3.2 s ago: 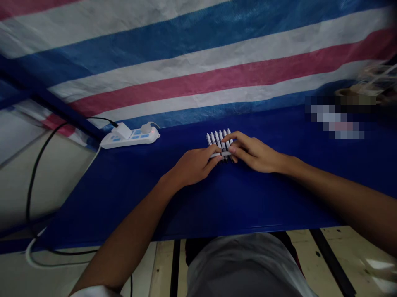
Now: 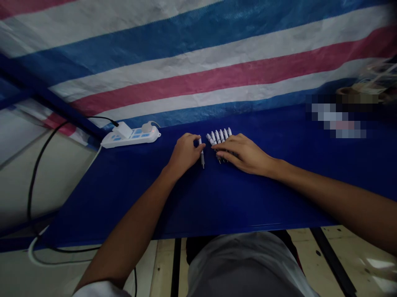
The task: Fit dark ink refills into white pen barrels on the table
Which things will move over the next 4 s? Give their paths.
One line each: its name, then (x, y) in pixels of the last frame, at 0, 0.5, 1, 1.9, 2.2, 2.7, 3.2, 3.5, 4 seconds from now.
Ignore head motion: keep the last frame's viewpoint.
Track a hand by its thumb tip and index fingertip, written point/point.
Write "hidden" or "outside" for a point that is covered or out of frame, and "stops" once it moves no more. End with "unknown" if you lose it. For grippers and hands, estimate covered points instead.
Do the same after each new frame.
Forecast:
white pen: (202, 153) (200, 140) stops
white pen barrel: (213, 144) (216, 139) (221, 149) (214, 150) (214, 150) (208, 142) (205, 142) (203, 142) (199, 142)
grey pen grip section: hidden hidden hidden (228, 146) (228, 145) (238, 130) (241, 131) (242, 139) (251, 126)
left hand: (203, 144)/(202, 139) (214, 142)/(214, 136) (215, 152)/(215, 155) (217, 152)/(214, 155) (217, 151)/(216, 151) (209, 143)/(212, 148) (211, 146)/(216, 145) (215, 148)/(220, 145) (205, 142)/(203, 140)
right hand: (217, 154)/(209, 150) (229, 141)/(222, 139) (223, 149)/(234, 160) (227, 150)/(219, 140) (226, 149)/(220, 146) (236, 129)/(235, 130) (232, 136)/(229, 137) (228, 144)/(227, 146) (236, 130)/(236, 134)

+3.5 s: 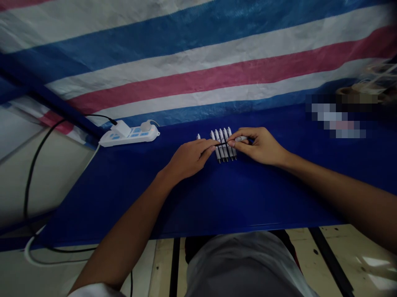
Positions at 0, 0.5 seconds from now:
dark ink refill: (223, 144) (223, 133)
grey pen grip section: (242, 139) (251, 125)
left hand: (215, 148)/(220, 144) (204, 141)/(203, 140)
right hand: (227, 143)/(226, 145) (236, 129)/(236, 134)

